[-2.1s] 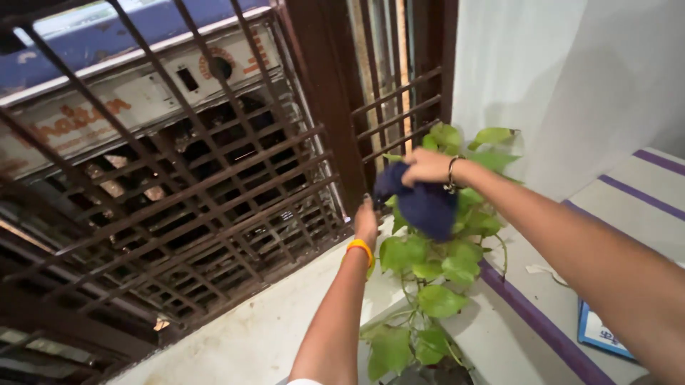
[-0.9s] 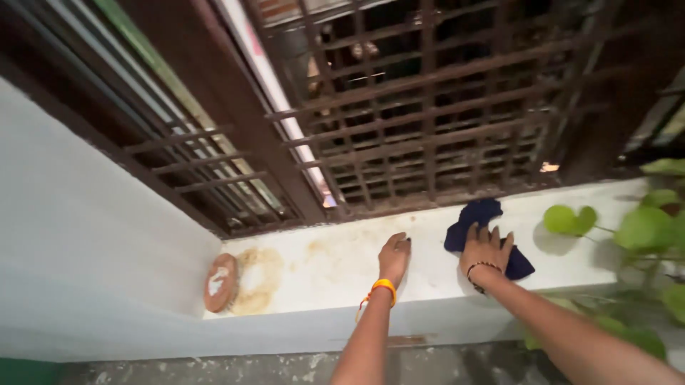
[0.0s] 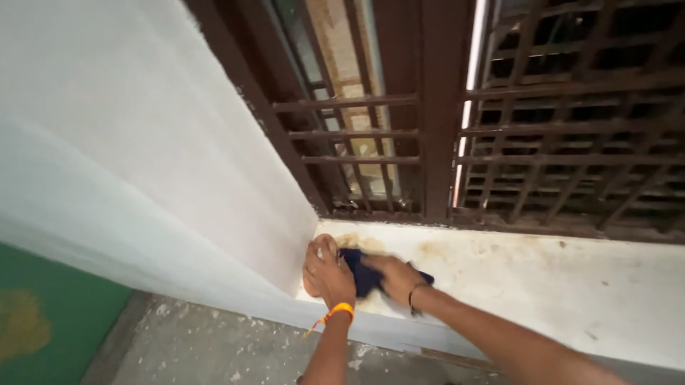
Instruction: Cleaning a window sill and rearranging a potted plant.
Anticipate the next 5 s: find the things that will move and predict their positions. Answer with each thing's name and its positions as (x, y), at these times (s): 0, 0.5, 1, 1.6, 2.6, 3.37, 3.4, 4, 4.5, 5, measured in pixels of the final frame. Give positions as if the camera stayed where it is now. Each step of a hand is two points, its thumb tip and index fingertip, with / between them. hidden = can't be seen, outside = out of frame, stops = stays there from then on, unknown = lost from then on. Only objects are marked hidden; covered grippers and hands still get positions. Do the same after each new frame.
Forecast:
dark blue cloth: (369, 273) (360, 255) (333, 234) (351, 234) (357, 270) (372, 255) (365, 259) (520, 274) (389, 263) (471, 259)
round terracotta dish: (319, 263) (327, 250) (313, 247) (318, 235) (321, 236) (325, 242) (325, 241) (329, 254) (329, 252) (401, 255)
left hand: (339, 260)/(321, 238) (339, 260)/(319, 233) (320, 257)/(308, 235) (334, 245)/(311, 220) (337, 244)/(314, 220) (341, 257)/(318, 229) (340, 257)/(318, 230) (351, 268)/(332, 238) (350, 266)/(333, 239) (417, 274)/(398, 241)
right hand: (384, 288)/(361, 266) (382, 269)/(363, 238) (346, 237)/(325, 211) (356, 245)/(345, 222) (362, 281)/(347, 256) (378, 275)/(380, 248) (368, 281)/(369, 250) (523, 296)/(528, 270) (396, 280)/(383, 257) (487, 270)/(482, 245)

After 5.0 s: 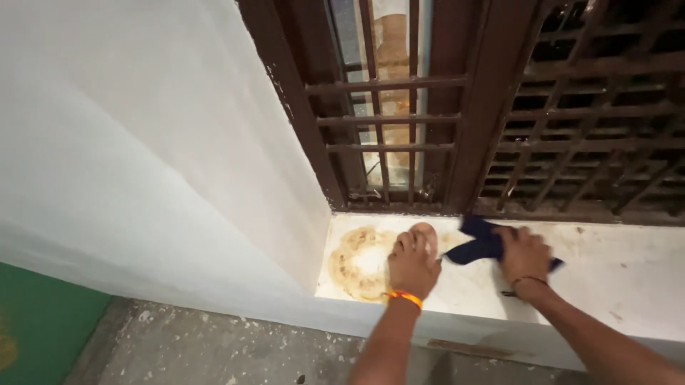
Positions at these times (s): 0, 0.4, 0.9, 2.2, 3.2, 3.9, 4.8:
dark blue cloth: (487, 245) (451, 254) (481, 248) (474, 237) (524, 257) (603, 254) (514, 272)
round terracotta dish: (421, 245) (412, 244) (412, 244) (359, 238) (410, 246) (452, 240) (454, 234)
left hand: (438, 262)/(417, 231) (429, 259)/(412, 231) (431, 259)/(405, 232) (378, 254)/(351, 225) (429, 267)/(414, 227) (476, 257)/(444, 224) (475, 250)/(445, 218)
right hand: (504, 254)/(497, 231) (449, 267)/(442, 249) (488, 260)/(490, 239) (479, 253)/(478, 226) (524, 273)/(530, 250) (611, 269)/(614, 249) (536, 279)/(515, 259)

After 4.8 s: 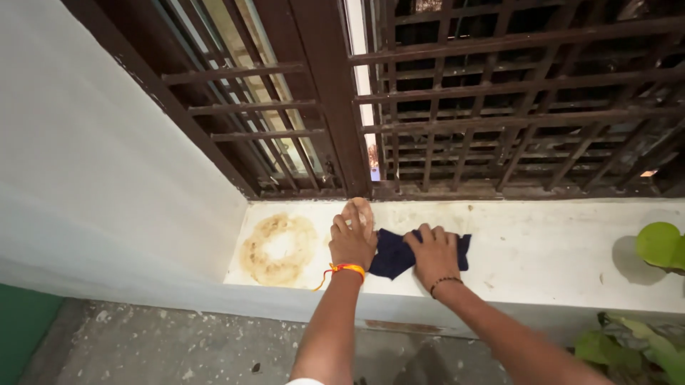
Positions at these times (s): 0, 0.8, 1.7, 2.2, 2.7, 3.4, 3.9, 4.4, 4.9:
dark blue cloth: (408, 252) (408, 272) (456, 232) (503, 231) (422, 245) (563, 232) (444, 248) (471, 241) (509, 230)
round terracotta dish: (358, 219) (358, 221) (359, 222) (359, 221) (358, 223) (366, 222) (386, 226) (386, 223) (385, 221)
left hand: (377, 234)/(348, 204) (378, 237)/(350, 204) (377, 248)/(362, 209) (377, 246)/(357, 205) (377, 248)/(359, 205) (387, 246)/(356, 205) (403, 252)/(380, 207) (405, 245)/(378, 203) (403, 246)/(381, 201)
right hand: (426, 258)/(410, 241) (429, 277)/(409, 258) (436, 249)/(452, 219) (504, 226)/(516, 210) (411, 257)/(419, 244) (544, 242)/(564, 239) (450, 262)/(455, 247) (460, 252)/(471, 244) (505, 237)/(520, 232)

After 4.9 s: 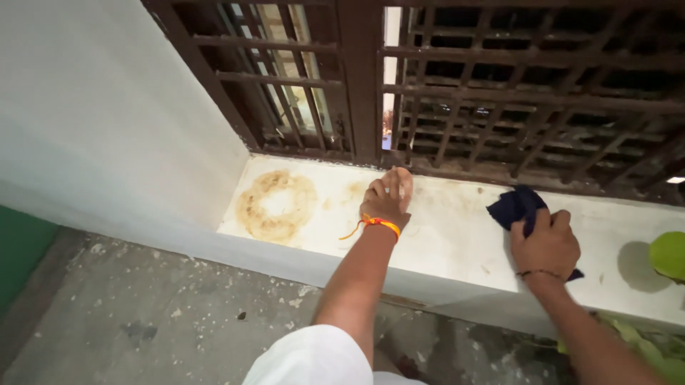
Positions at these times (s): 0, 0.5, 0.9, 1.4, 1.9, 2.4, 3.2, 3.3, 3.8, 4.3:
dark blue cloth: (524, 216) (452, 227) (610, 242) (428, 224) (570, 211) (494, 203) (351, 204) (401, 193) (384, 195) (464, 203)
round terracotta dish: (397, 189) (397, 190) (401, 191) (399, 189) (400, 190) (378, 191) (308, 189) (303, 185) (296, 183) (297, 183)
left hand: (411, 218)/(396, 169) (410, 219)/(398, 173) (414, 221)/(395, 171) (402, 218)/(392, 169) (412, 218)/(403, 175) (389, 214)/(376, 170) (322, 208)/(305, 173) (315, 207)/(306, 174) (308, 206)/(296, 171) (308, 209)/(295, 168)
right hand: (520, 222)/(536, 220) (455, 244)/(464, 233) (593, 243)/(616, 254) (429, 249)/(436, 238) (538, 208)/(559, 206) (503, 213)/(510, 191) (346, 232)/(344, 205) (395, 220)/(396, 199) (357, 192)/(375, 192) (448, 210)/(465, 207)

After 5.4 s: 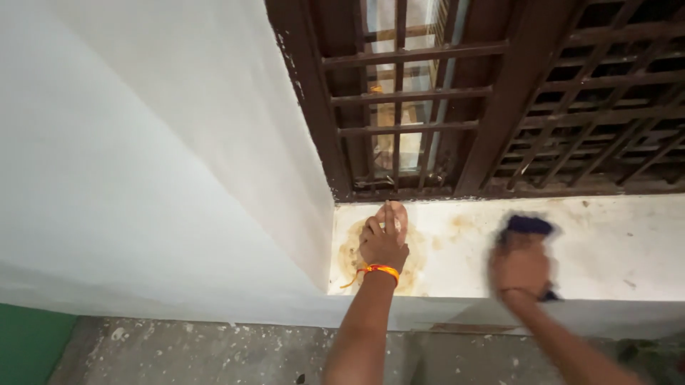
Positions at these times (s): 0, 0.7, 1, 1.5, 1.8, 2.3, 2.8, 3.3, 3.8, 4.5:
dark blue cloth: (528, 235) (664, 252) (507, 231) (615, 225) (662, 231) (578, 222) (612, 224) (528, 213) (453, 233) (428, 248)
round terracotta dish: (392, 222) (394, 225) (400, 225) (416, 227) (446, 224) (529, 222) (592, 238) (545, 231) (545, 231) (531, 238)
left hand: (408, 247)/(386, 205) (404, 251)/(386, 211) (407, 249)/(387, 212) (413, 254)/(405, 219) (437, 253)/(432, 213) (511, 255)/(494, 208) (564, 272)/(548, 220) (481, 211)/(459, 198) (446, 208)/(425, 192) (447, 265)/(453, 237)
right hand: (496, 247)/(511, 240) (631, 256)/(656, 257) (488, 254)/(496, 235) (607, 246)/(614, 229) (631, 241)/(649, 246) (585, 250)/(577, 225) (602, 247)/(605, 225) (531, 198)/(532, 187) (455, 194)/(441, 190) (484, 252)/(493, 223)

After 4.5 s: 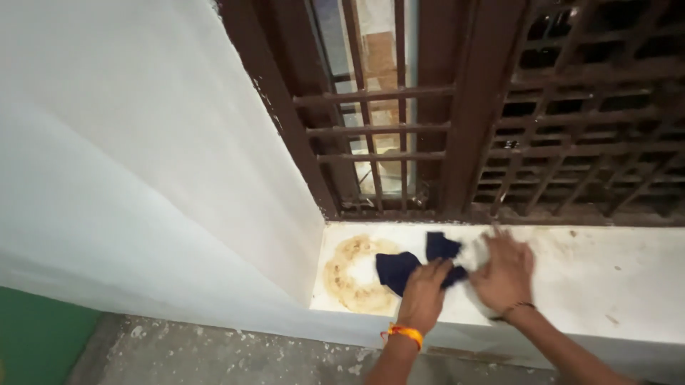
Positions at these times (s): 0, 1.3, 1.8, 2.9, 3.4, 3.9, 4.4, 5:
dark blue cloth: (415, 266) (386, 251) (347, 251) (397, 258) (378, 253) (348, 241) (373, 243) (414, 266)
round terracotta dish: (501, 263) (523, 254) (517, 264) (494, 257) (481, 260) stops
left hand: (434, 284)/(441, 256) (409, 257)/(412, 245) (361, 266)/(366, 238) (410, 283)/(416, 261) (402, 272)/(403, 247) (353, 259)/(362, 234) (376, 264)/(388, 243) (410, 291)/(430, 267)
right hand: (472, 272)/(483, 243) (502, 254)/(518, 224) (495, 267)/(505, 230) (485, 267)/(490, 232) stops

